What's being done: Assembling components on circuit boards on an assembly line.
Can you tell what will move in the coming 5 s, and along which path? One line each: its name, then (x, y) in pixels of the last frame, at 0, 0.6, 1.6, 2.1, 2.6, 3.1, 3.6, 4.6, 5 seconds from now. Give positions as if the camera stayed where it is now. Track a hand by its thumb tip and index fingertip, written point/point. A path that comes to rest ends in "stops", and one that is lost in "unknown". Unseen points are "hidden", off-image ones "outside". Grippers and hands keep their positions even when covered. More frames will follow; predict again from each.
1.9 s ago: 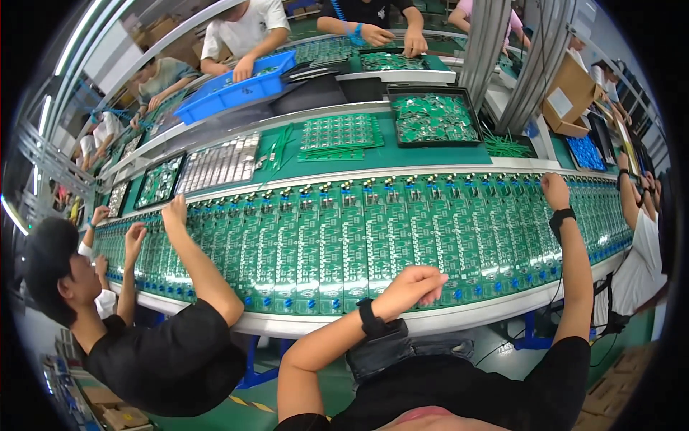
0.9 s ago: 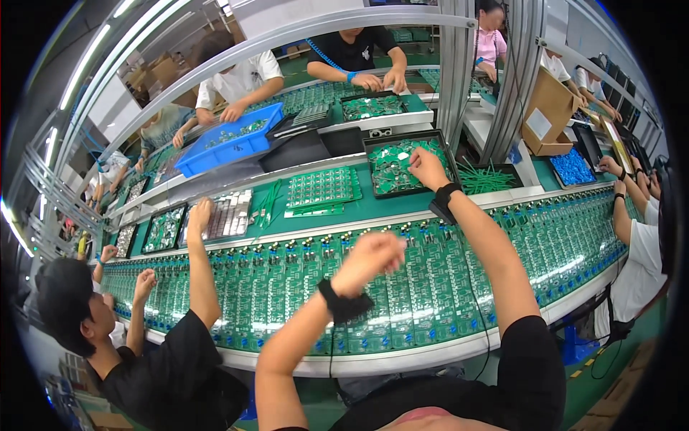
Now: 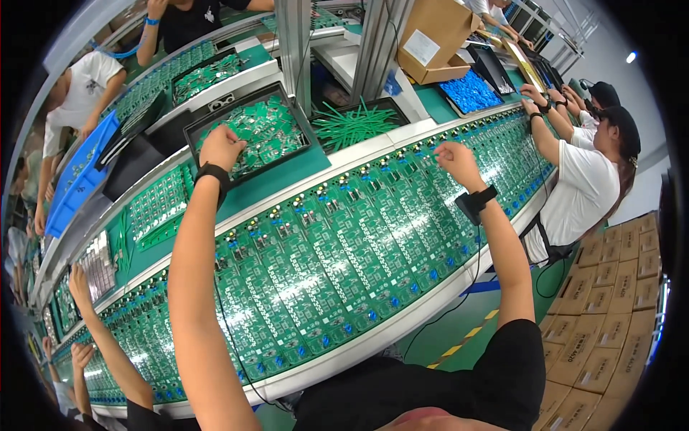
small green circuit board: hidden (224, 130) (286, 141) (295, 159) (303, 170) (302, 170) (294, 173) (329, 172) (362, 171)
left hand: (243, 144)/(233, 141) (231, 130)/(223, 134) (287, 142)/(288, 139) (297, 164)/(296, 157) (304, 176)/(303, 169) (303, 176)/(302, 172) (297, 178)/(295, 175) (330, 181)/(334, 168) (342, 182)/(343, 166)

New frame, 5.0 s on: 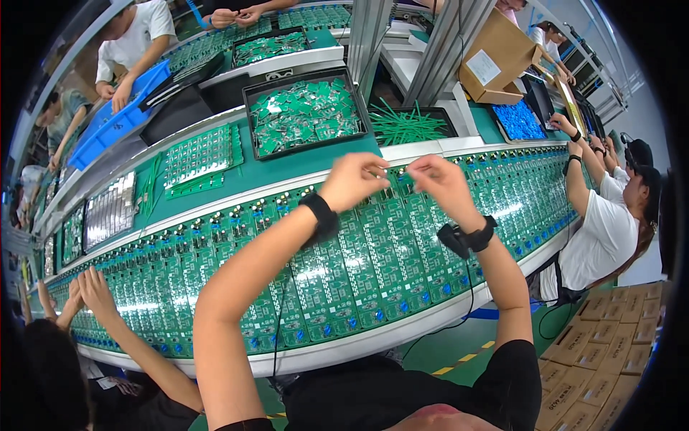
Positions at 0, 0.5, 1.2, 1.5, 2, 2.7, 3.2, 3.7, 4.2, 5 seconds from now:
small green circuit board: (403, 170) (461, 166) (462, 175) (462, 175) (463, 175) hidden hidden hidden hidden hidden
small green circuit board: hidden hidden (305, 126) (298, 121) (303, 119) (394, 165) (479, 170) (479, 170) (475, 167) hidden
small green circuit board: hidden hidden hidden hidden hidden hidden hidden (278, 137) (289, 126) (388, 167)
left hand: (381, 177)/(384, 161) (314, 128)/(307, 125) (309, 130)/(299, 131) (302, 122)/(295, 126) (305, 116)/(302, 120) (388, 155)/(389, 160) (284, 129)/(278, 119) (279, 142)/(274, 132) (287, 130)/(287, 121) (384, 178)/(386, 167)
right hand: (417, 174)/(414, 170) (467, 168)/(463, 162) (463, 178)/(466, 173) (464, 179)/(467, 173) (463, 179)/(466, 173) (404, 170)/(404, 158) (481, 176)/(480, 167) (480, 175)/(481, 169) (478, 173)/(476, 168) (401, 174)/(400, 164)

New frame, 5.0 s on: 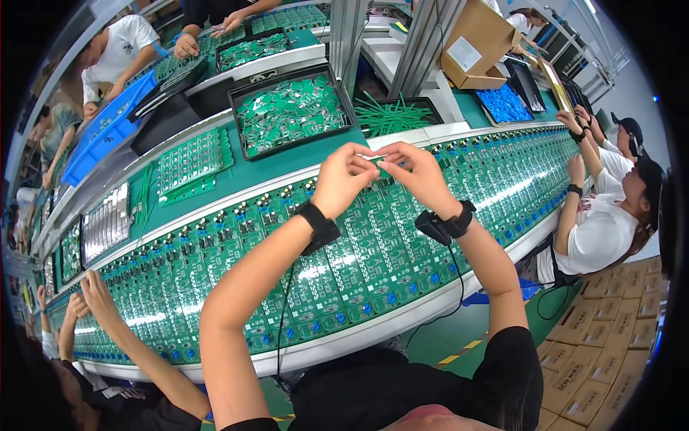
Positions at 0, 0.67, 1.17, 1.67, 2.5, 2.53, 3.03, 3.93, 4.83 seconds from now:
small green circuit board: (375, 158) (464, 161) (461, 156) (457, 150) hidden hidden hidden hidden hidden
small green circuit board: hidden (261, 140) (256, 126) (302, 141) (340, 165) (444, 163) (476, 159) (470, 148) hidden
small green circuit board: hidden hidden hidden hidden hidden hidden hidden (259, 124) (388, 168)
left hand: (372, 169)/(372, 158) (263, 145)/(256, 137) (259, 131)/(256, 125) (304, 143)/(305, 138) (353, 168)/(352, 141) (337, 157)/(334, 127) (271, 141)/(263, 128) (261, 126)/(259, 124) (380, 174)/(381, 165)
right hand: (388, 164)/(386, 154) (463, 164)/(466, 159) (461, 161)/(464, 157) (456, 156)/(459, 150) (437, 170)/(433, 168) (449, 167)/(447, 163) (474, 162)/(478, 161) (469, 153)/(471, 152) (401, 160)/(390, 160)

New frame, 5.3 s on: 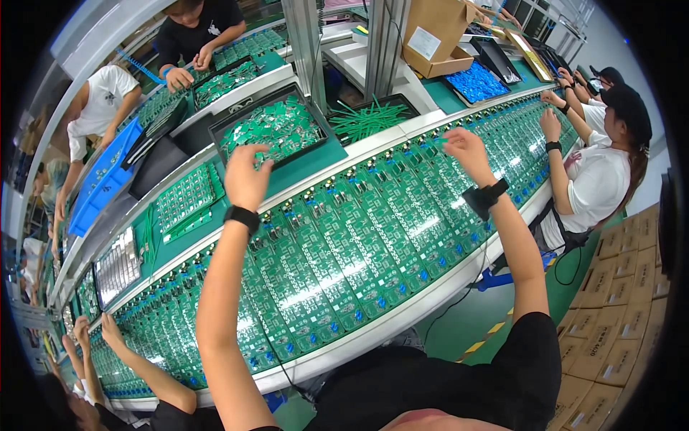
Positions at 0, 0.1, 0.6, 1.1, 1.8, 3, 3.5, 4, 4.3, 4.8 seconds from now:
small green circuit board: hidden hidden (253, 164) (248, 164) (337, 160) (459, 132) (458, 133) (456, 131) hidden hidden
small green circuit board: hidden hidden hidden hidden hidden (255, 163) (247, 162) (265, 156) (340, 157) (377, 160)
left hand: (268, 161)/(264, 151) (248, 164)/(241, 156) (258, 167)/(248, 163) (249, 169)/(245, 162) (330, 163)/(327, 155) (258, 170)/(248, 160) (247, 165)/(243, 164) (263, 152)/(266, 151) (333, 159)/(338, 161) (340, 168)/(337, 162)
right hand: (443, 146)/(442, 139) (450, 148)/(449, 139) (449, 149)/(446, 143) (445, 142)/(441, 140) (368, 153)/(366, 135) (461, 136)/(460, 133) (461, 138)/(459, 134) (458, 137)/(457, 133) (377, 148)/(371, 141) (385, 157)/(382, 153)

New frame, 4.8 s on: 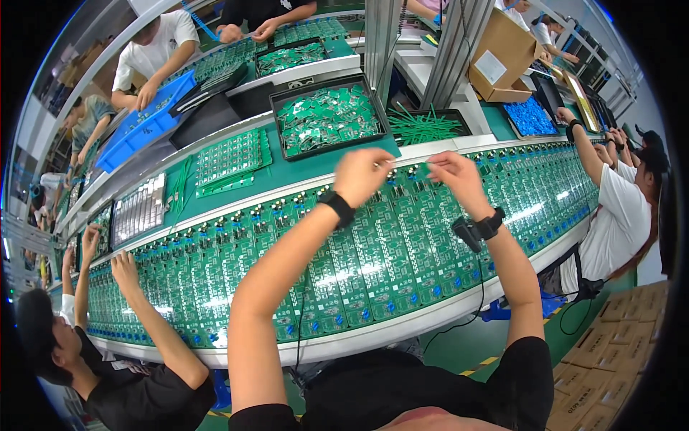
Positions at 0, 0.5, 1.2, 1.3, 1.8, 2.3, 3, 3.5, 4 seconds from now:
small green circuit board: (426, 167) (503, 166) (499, 159) (498, 156) (497, 151) hidden hidden hidden hidden
small green circuit board: hidden hidden (318, 135) (323, 136) (365, 152) (415, 169) (515, 161) (512, 156) (511, 152)
small green circuit board: hidden hidden hidden hidden hidden hidden (307, 139) (310, 130) (308, 125)
left hand: (390, 165)/(388, 159) (316, 136)/(310, 131) (321, 137)/(317, 133) (324, 138)/(320, 133) (363, 161)/(363, 149) (392, 178)/(393, 163) (307, 142)/(302, 135) (309, 130)/(305, 126) (306, 129)/(305, 122)
right hand: (434, 166)/(432, 162) (502, 172)/(504, 166) (500, 166)/(502, 164) (499, 164)/(501, 161) (499, 159)/(501, 155) (425, 174)/(425, 164) (513, 163)/(517, 161) (511, 159)/(514, 159) (510, 161)/(511, 160)

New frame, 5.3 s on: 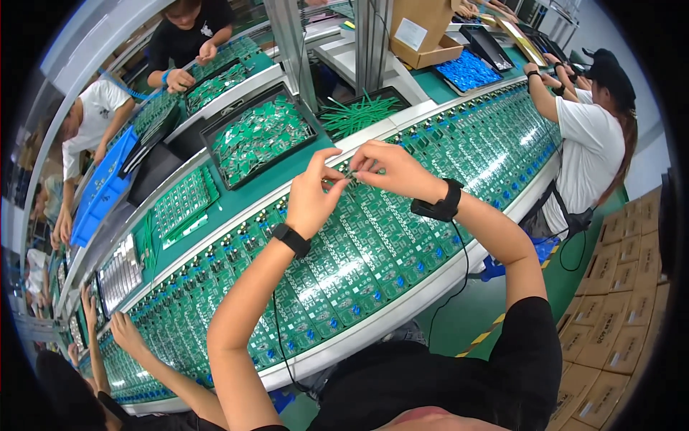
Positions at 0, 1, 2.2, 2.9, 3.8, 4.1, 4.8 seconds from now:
small green circuit board: (350, 175) (469, 128) (449, 119) hidden hidden hidden hidden
small green circuit board: hidden hidden (246, 155) (342, 149) (465, 115) stops
small green circuit board: hidden hidden hidden hidden (245, 160) (243, 158) (264, 154)
left hand: (345, 181)/(336, 154) (244, 169)/(238, 164) (248, 151)/(247, 154) (336, 155)/(336, 151) (248, 165)/(242, 156) (243, 160)/(239, 156) (263, 154)/(260, 151)
right hand: (357, 175)/(354, 167) (472, 130)/(468, 129) (453, 125)/(451, 123) (355, 146)/(352, 139) (466, 121)/(466, 118) stops

